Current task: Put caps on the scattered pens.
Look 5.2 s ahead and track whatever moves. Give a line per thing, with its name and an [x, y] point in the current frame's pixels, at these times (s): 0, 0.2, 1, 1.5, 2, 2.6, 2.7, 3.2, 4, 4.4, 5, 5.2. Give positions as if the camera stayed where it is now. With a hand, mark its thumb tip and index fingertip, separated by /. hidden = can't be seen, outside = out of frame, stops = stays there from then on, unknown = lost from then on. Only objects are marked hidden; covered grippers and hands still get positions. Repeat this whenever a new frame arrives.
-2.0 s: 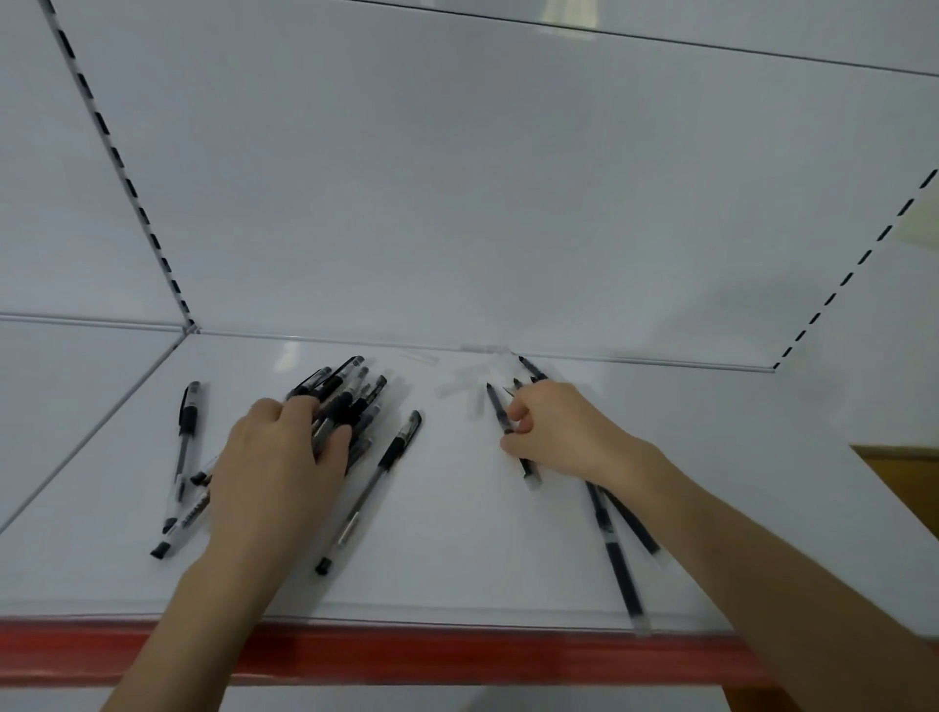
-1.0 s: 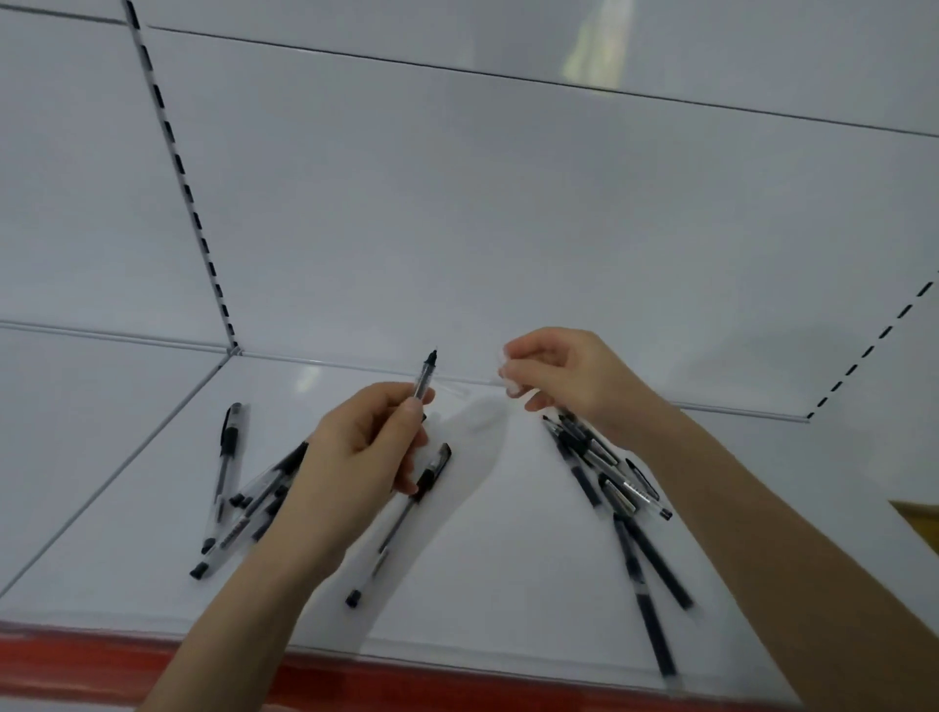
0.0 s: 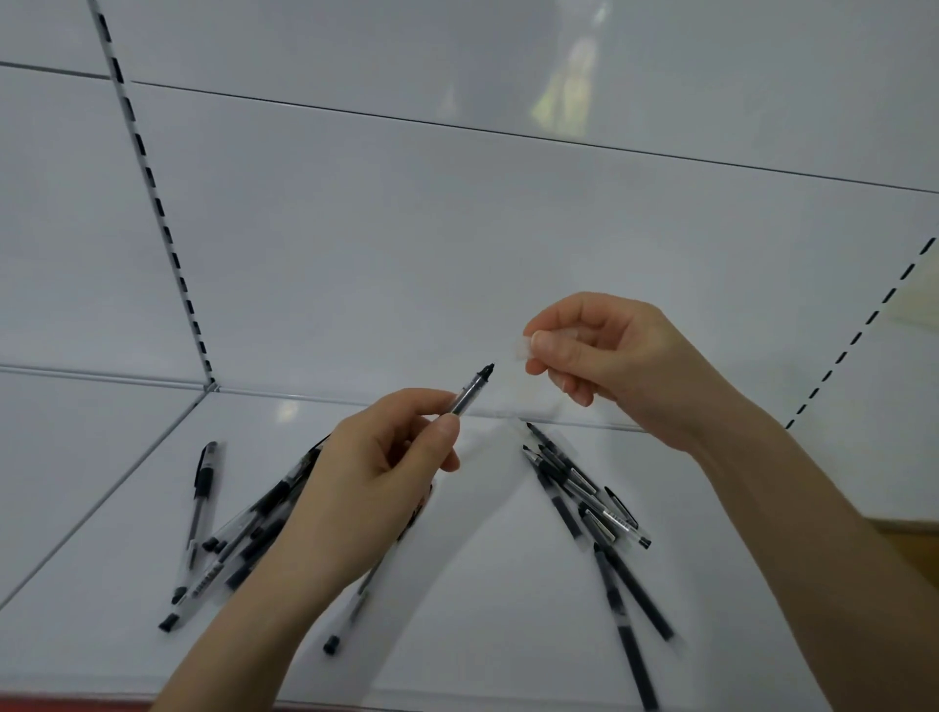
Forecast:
black gel pen with label: [453, 410] [464, 418] [466, 437] [354, 478] hidden hidden hidden hidden hidden hidden hidden hidden
clear pen with black rubber grip: [599, 501] [599, 501] [599, 501] [597, 503] [500, 453] [458, 462] [458, 460] [475, 466] [496, 442] [501, 434] [488, 434] [480, 453]
translucent pen cap: [527, 348] [523, 361] [501, 372] hidden hidden hidden hidden hidden hidden hidden hidden hidden
clear pen cap with black clip: [621, 508] [621, 508] [621, 508] [621, 508] [621, 508] [621, 508] [621, 508] [625, 518] [614, 389] [588, 337] [540, 381] [530, 414]
left hand: [450, 418]/[472, 409] [459, 424]/[481, 417] [462, 441]/[490, 443] [356, 480]/[353, 489] [479, 480]/[476, 475] [455, 483]/[463, 471] [454, 483]/[464, 471] [469, 486]/[481, 477] [478, 473]/[501, 468] [490, 457]/[508, 460] [474, 444]/[491, 464] [468, 456]/[481, 483]
right hand: [525, 343]/[525, 342] [521, 357]/[518, 353] [510, 342]/[482, 338] [548, 469]/[555, 472] [497, 433]/[496, 429] [567, 438]/[568, 436] [572, 442]/[579, 443] [591, 489]/[605, 498] [590, 361]/[572, 375] [576, 333]/[572, 336] [529, 349]/[527, 351] [528, 377]/[523, 380]

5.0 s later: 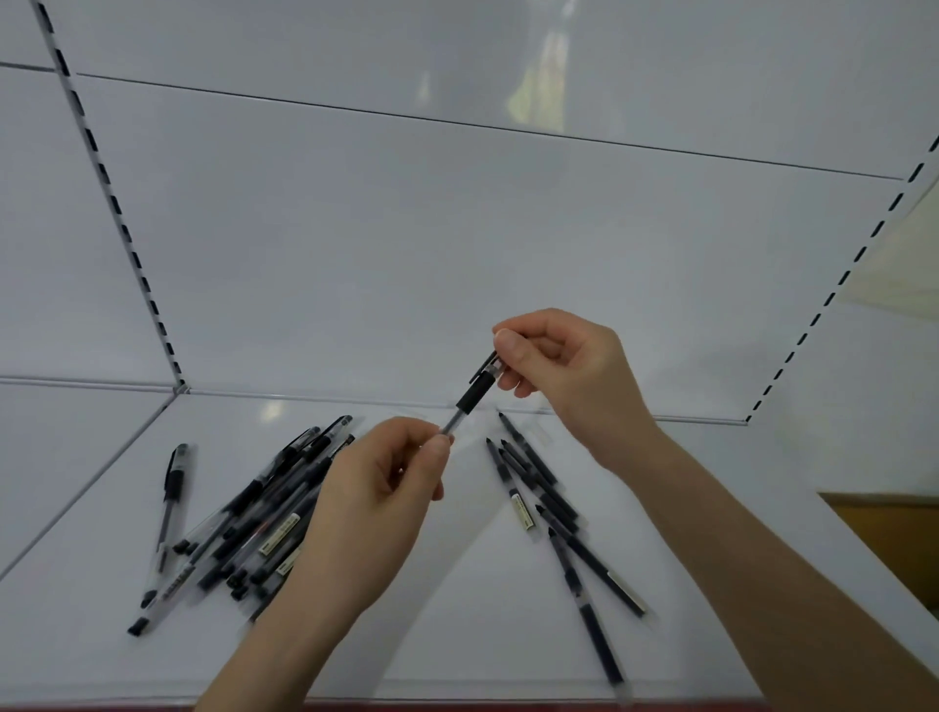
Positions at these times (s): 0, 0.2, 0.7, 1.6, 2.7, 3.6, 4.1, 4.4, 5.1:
clear pen with black rubber grip: [453, 423] [447, 444] [342, 460] hidden hidden hidden hidden hidden hidden
black gel pen with label: [511, 486] [511, 486] [511, 486] [364, 458] [423, 398] [431, 404] [346, 472] [344, 482] hidden
black gel pen with label: [591, 561] [591, 561] [591, 561] [591, 561] [591, 561] [591, 561] [591, 561] [589, 564] [431, 454]
clear pen cap with black clip: [491, 366] [489, 394] [390, 421] hidden hidden hidden hidden hidden hidden
translucent pen cap: hidden hidden hidden hidden [499, 298] [480, 327] [389, 423] hidden hidden
left hand: [442, 434]/[458, 453] [437, 446]/[449, 472] [326, 464]/[333, 476] [387, 470]/[400, 457] [439, 414]/[466, 407] [433, 412]/[467, 414] [341, 470]/[340, 485] [338, 492]/[325, 477] [439, 470]/[464, 469]
right hand: [494, 338]/[491, 340] [496, 366]/[490, 369] [504, 410]/[502, 417] [439, 429]/[430, 419] [512, 272]/[504, 257] [481, 314]/[480, 295] [527, 468]/[542, 473] [546, 516]/[565, 513] [451, 381]/[445, 391]

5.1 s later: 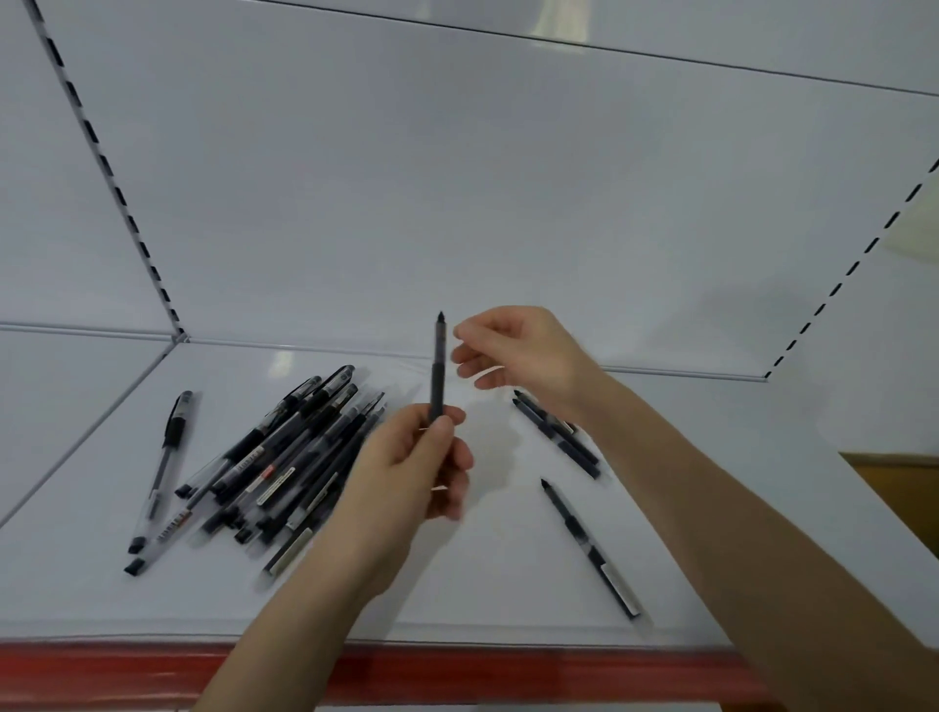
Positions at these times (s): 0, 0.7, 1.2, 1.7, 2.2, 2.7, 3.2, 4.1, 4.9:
black gel pen with label: [437, 399] [385, 378] [417, 365] [412, 383] [415, 395] [350, 435] hidden hidden hidden
black gel pen with label: [558, 433] [558, 433] [558, 433] [558, 433] [558, 433] [554, 432] [505, 394] [399, 401] [432, 387]
translucent pen cap: hidden [487, 287] [521, 276] [490, 279] [474, 311] [392, 386] hidden hidden hidden
translucent pen cap: hidden hidden hidden hidden hidden hidden hidden [466, 342] [472, 301]
left hand: [446, 420]/[473, 419] [385, 383]/[419, 384] [412, 383]/[447, 376] [420, 395]/[453, 391] [418, 404]/[452, 400] [353, 439]/[347, 448] [411, 421]/[408, 420] [403, 416]/[427, 414] [429, 394]/[455, 424]
right hand: [459, 329]/[453, 339] [483, 293]/[470, 276] [514, 273]/[507, 234] [493, 256]/[490, 242] [478, 297]/[470, 274] [533, 415]/[541, 415] [501, 377]/[506, 383] [469, 332]/[465, 331] [487, 286]/[472, 268]

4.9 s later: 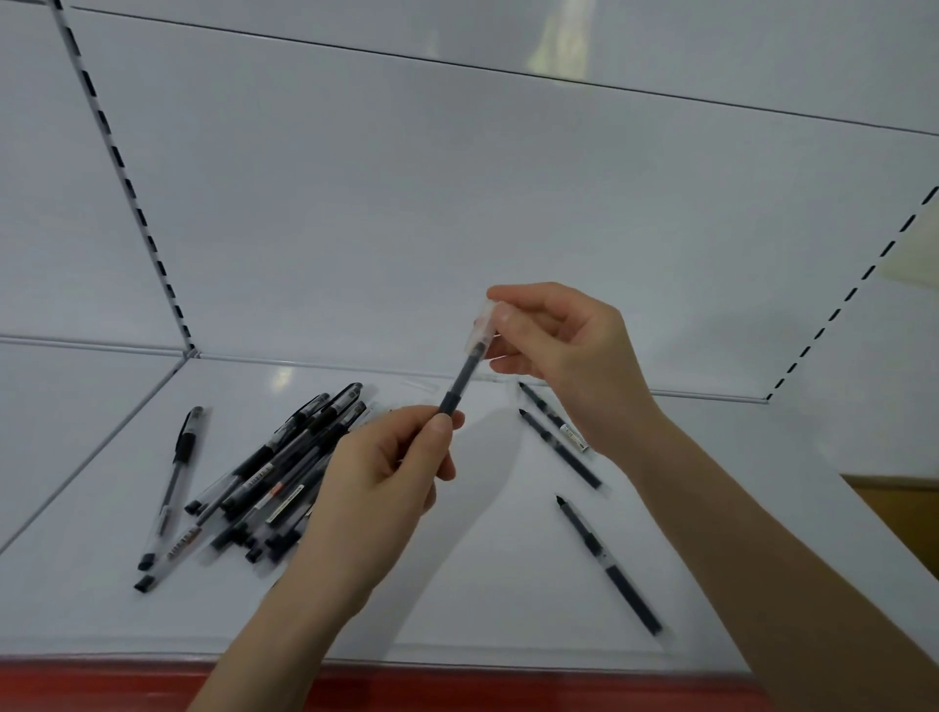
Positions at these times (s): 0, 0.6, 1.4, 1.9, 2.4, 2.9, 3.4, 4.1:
black gel pen with label: [446, 410] [405, 433] [431, 574] stops
black gel pen with label: [562, 451] [562, 451] [446, 448] [418, 449] [422, 423] [454, 428] [451, 432] [414, 523]
translucent pen cap: [484, 326] [475, 382] [502, 525] stops
translucent pen cap: hidden hidden hidden [504, 374] [505, 360] [512, 359] [494, 367] [473, 473]
left hand: [440, 415]/[466, 445] [405, 432]/[405, 466] [446, 422]/[461, 438] [423, 427]/[437, 445] [428, 410]/[449, 422] [462, 417]/[481, 432] [457, 427]/[473, 432] [422, 518]/[407, 529]
right hand: [498, 311]/[483, 293] [534, 372]/[524, 370] [457, 455]/[449, 453] [511, 379]/[516, 380] [504, 366]/[497, 351] [525, 344]/[489, 335] [502, 335]/[483, 320] [564, 533]/[575, 516]

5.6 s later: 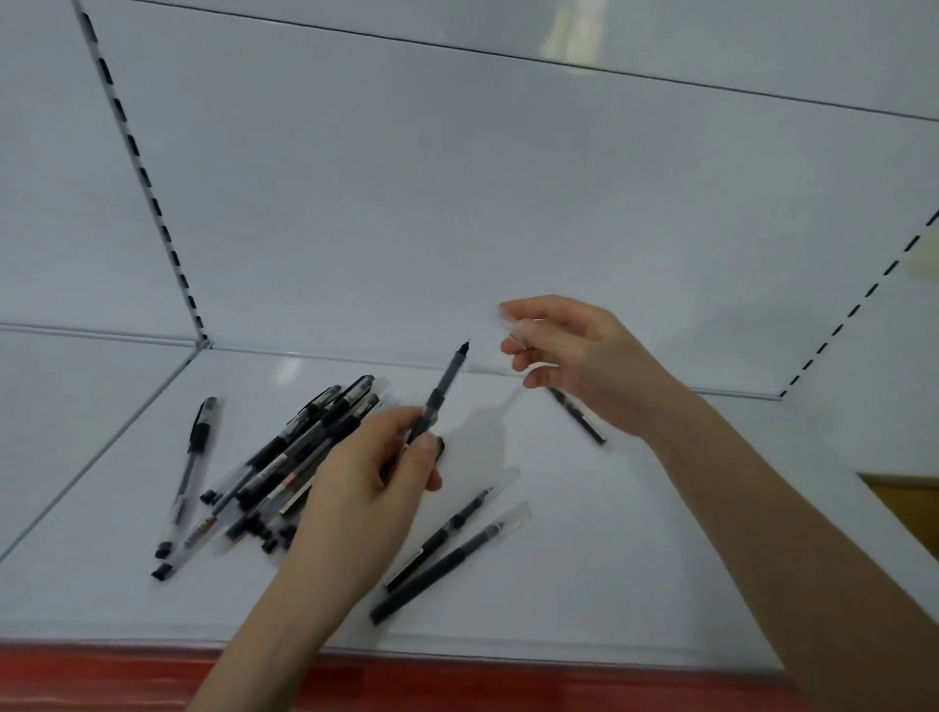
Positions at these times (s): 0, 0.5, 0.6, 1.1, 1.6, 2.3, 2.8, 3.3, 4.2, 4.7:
black gel pen with label: [423, 421] [473, 426] [468, 431] [451, 433] [450, 432] [434, 412] [439, 423] [458, 428] [398, 492] [430, 528]
black gel pen with label: [574, 411] [574, 411] [574, 411] [574, 411] [574, 411] [574, 411] [574, 411] [574, 411] [573, 412] [484, 431]
translucent pen cap: [511, 329] [549, 340] [539, 347] [530, 352] [531, 331] [553, 342] [531, 338] [536, 340] [483, 444] hidden
left hand: [429, 432]/[448, 424] [478, 437]/[502, 434] [473, 441]/[496, 441] [456, 440]/[477, 439] [466, 438]/[484, 449] [448, 416]/[464, 420] [443, 430]/[471, 436] [476, 432]/[492, 439] [402, 496]/[393, 510] [446, 432]/[457, 450]
right hand: [512, 326]/[495, 313] [560, 328]/[533, 328] [550, 331]/[524, 335] [540, 341]/[523, 333] [531, 315]/[519, 308] [553, 327]/[534, 312] [554, 329]/[530, 327] [526, 338]/[517, 313] [578, 404]/[585, 410] [499, 463]/[496, 462]

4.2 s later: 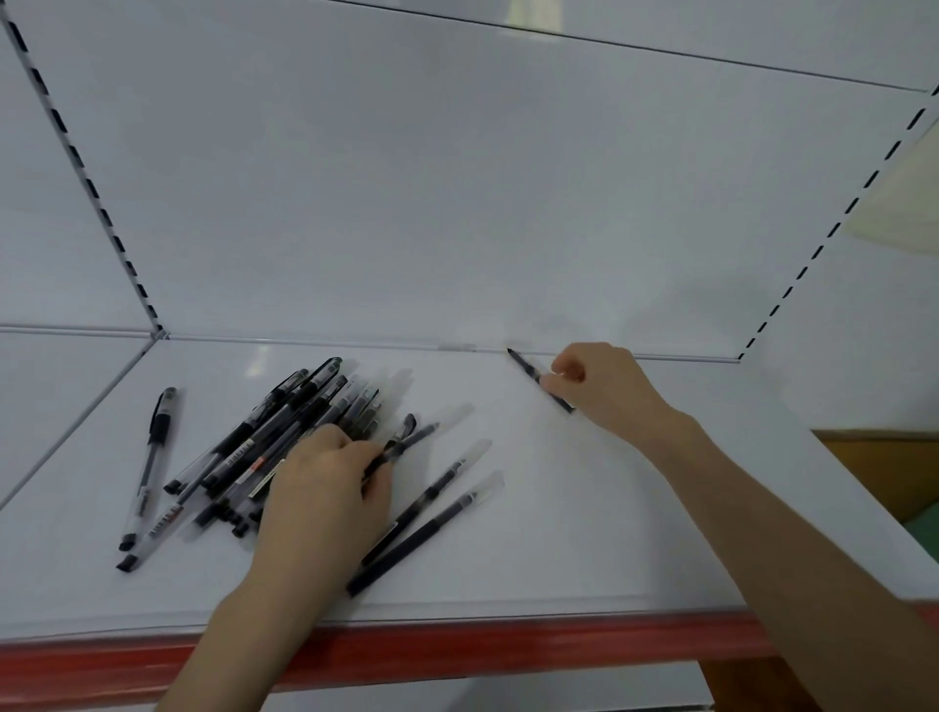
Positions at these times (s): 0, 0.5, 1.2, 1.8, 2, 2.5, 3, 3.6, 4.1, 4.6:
black gel pen with label: [370, 468] [403, 501] [403, 501] [403, 501] hidden hidden hidden hidden hidden hidden
black gel pen with label: [541, 382] [451, 402] [356, 427] [421, 376] [462, 371] [481, 382] [489, 396] [472, 483] [416, 496] [436, 532]
translucent pen cap: hidden hidden [459, 347] [496, 316] [522, 316] [537, 321] [530, 321] [510, 437] [465, 445] [464, 444]
translucent pen cap: hidden hidden hidden hidden hidden hidden hidden [553, 373] [542, 372] [473, 370]
left hand: [375, 473]/[367, 487] [414, 406]/[426, 422] [353, 400]/[368, 416] [419, 367]/[450, 367] [460, 362]/[489, 365] [481, 377]/[510, 382] [498, 389]/[520, 399] [476, 475]/[477, 529] [442, 498]/[418, 502] [324, 488]/[308, 477]
right hand: [546, 374]/[554, 380] [469, 433]/[465, 432] [456, 341]/[459, 337] [492, 317]/[482, 287] [520, 319]/[512, 276] [553, 307]/[543, 280] [551, 314]/[550, 291] [517, 436]/[517, 420] [534, 372]/[534, 361] [478, 377]/[469, 357]

